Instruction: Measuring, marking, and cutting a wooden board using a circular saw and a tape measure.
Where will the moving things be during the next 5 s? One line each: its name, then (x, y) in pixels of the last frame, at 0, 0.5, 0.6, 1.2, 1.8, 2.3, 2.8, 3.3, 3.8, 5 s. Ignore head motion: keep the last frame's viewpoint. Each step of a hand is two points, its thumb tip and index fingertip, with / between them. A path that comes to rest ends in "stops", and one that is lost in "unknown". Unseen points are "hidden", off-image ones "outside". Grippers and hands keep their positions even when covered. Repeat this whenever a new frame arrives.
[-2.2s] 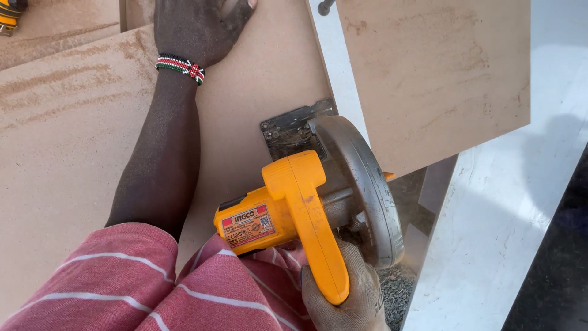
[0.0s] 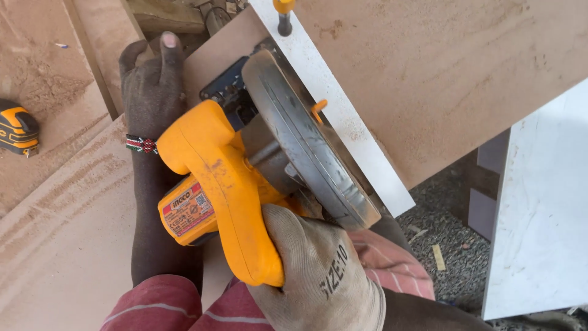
orange circular saw: (262, 161) (245, 152) (240, 147) (236, 137) (233, 136) (260, 160) (269, 168) (257, 189) (265, 178) (258, 156)
square brown MDF board piece: (441, 69) (441, 69) (441, 69) (441, 69) (441, 69) (441, 69) (441, 69) (449, 44) (444, 31) (440, 24)
left hand: (171, 54)/(171, 60) (168, 60)/(176, 43) (171, 65)/(160, 45) (148, 46)/(188, 54) (115, 61)/(156, 51) (220, 295)/(232, 231) (242, 232)/(245, 191) (269, 215)/(263, 198) (265, 186)/(268, 207) (254, 160)/(255, 191)
right hand: outside/(245, 307) (228, 247)/(237, 216) (222, 246)/(231, 216) (205, 240)/(227, 200) (207, 254)/(219, 184) (220, 268)/(237, 216) (422, 311)/(348, 264) (551, 127)/(503, 107) (477, 136)/(454, 125) (463, 142)/(447, 118)

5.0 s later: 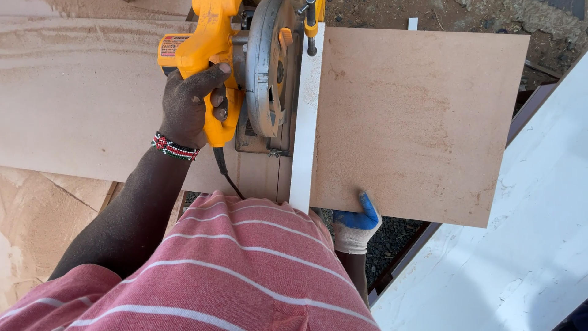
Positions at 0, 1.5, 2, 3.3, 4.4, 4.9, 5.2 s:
orange circular saw: (234, 66) (237, 35) (235, 29) hidden hidden (76, 89) (66, 87)
square brown MDF board piece: (406, 124) (404, 127) (410, 134) (473, 286) (527, 264) (380, 86) (307, 84)
yellow C-clamp: (313, 20) (313, 20) (308, 37) (404, 212) (338, 181) (173, 95) (149, 111)
white-faced guide strip: (307, 120) (307, 120) (311, 135) (376, 271) (351, 293) (259, 178) (237, 166)
left hand: (231, 66)/(220, 80) (223, 20)/(221, 26) (222, 18)/(220, 24) unknown
right hand: (366, 197)/(371, 181) (352, 204)/(361, 210) (366, 213)/(369, 216) (420, 320)/(430, 317) outside (381, 197)/(388, 161) (327, 158)/(333, 138)

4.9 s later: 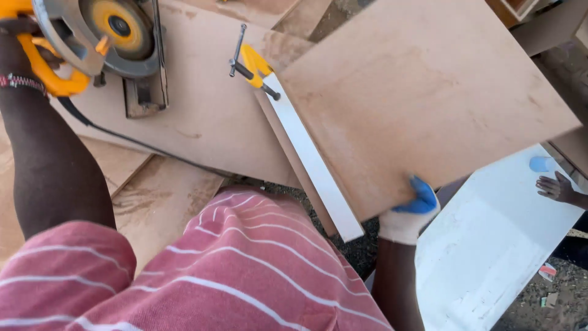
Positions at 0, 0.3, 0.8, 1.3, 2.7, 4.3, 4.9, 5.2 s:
orange circular saw: (99, 41) (104, 55) (116, 85) stops
square brown MDF board piece: (413, 106) (344, 89) (292, 92) (294, 82) (284, 84) (274, 84) (261, 89) (258, 83)
yellow C-clamp: (253, 68) (211, 76) (188, 78) (162, 86) (152, 93) (169, 96) (175, 139) (180, 118)
white-faced guide strip: (312, 158) (285, 144) (247, 139) (252, 137) (258, 143) (258, 134) (251, 141) (256, 130)
right hand: (419, 184)/(421, 160) (373, 151)/(380, 136) (332, 138)/(329, 129) (330, 106)/(325, 102) (328, 92)/(331, 94) (330, 92)/(344, 107) (285, 158)/(294, 139) (288, 152)/(300, 134)

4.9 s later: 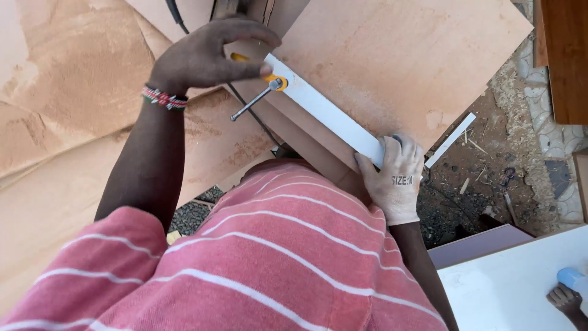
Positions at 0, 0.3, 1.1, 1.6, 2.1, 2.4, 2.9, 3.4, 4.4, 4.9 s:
square brown MDF board piece: (390, 74) (395, 66) (390, 54) (390, 54) (394, 71) (443, 107) (557, 196) (554, 229) (551, 114) outside
yellow C-clamp: (262, 75) (277, 53) (112, 81) (108, 75) (102, 85) (102, 85) (102, 85) (102, 85) hidden hidden
white-faced guide strip: (331, 115) (345, 107) (212, 74) (142, 62) (142, 62) (142, 62) (142, 62) (142, 62) hidden hidden
left hand: (270, 71)/(278, 44) (266, 14)/(270, 33) (37, 49)/(73, 65) (114, 55)/(124, 58) (307, 79)/(279, 38) (305, 86)/(295, 97) (458, 199)/(476, 168) (495, 205)/(494, 199) (499, 138)/(494, 112) outside
right hand: (359, 154)/(382, 141) (368, 151)/(394, 141) (246, 120)/(262, 102) (325, 114)/(325, 107) (398, 161)/(407, 159) (476, 185)/(458, 167) (521, 243)/(508, 234) outside/(583, 260) (502, 159)/(500, 138) outside

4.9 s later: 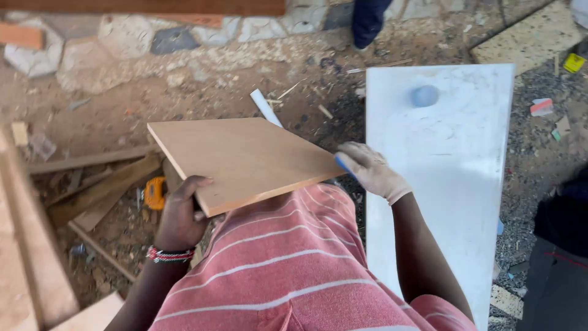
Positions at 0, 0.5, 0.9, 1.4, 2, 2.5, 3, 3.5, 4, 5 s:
square brown MDF board piece: (243, 158) (448, 40) outside (456, 44) (330, 104) (270, 53) outside outside outside outside
left hand: (207, 179)/(207, 175) (355, 59)/(354, 67) outside/(422, 19) (373, 19)/(370, 48) (264, 90)/(267, 98) (201, 59)/(209, 69) outside outside outside outside
right hand: (334, 162)/(332, 151) (559, 140)/(487, 102) (512, 125)/(512, 119) (430, 169)/(453, 163) (379, 155)/(339, 163) (338, 106)/(305, 118) outside/(302, 18) (384, 13)/(390, 12) outside (384, 9)/(387, 12)

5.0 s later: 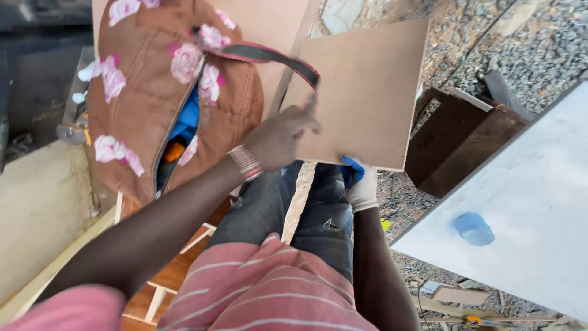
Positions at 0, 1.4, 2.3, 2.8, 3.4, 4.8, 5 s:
square brown MDF board piece: (356, 97) (321, 60) (311, 56) (310, 42) hidden (304, 62) (304, 62)
left hand: (278, 139)/(299, 129) outside outside outside outside (309, 221)/(314, 195) (335, 252)/(341, 236)
right hand: (344, 161)/(346, 152) (338, 87)/(337, 85) (299, 65)/(299, 55) (295, 50)/(302, 52) (293, 60)/(303, 65) (395, 278)/(402, 261) (376, 315)/(380, 294)

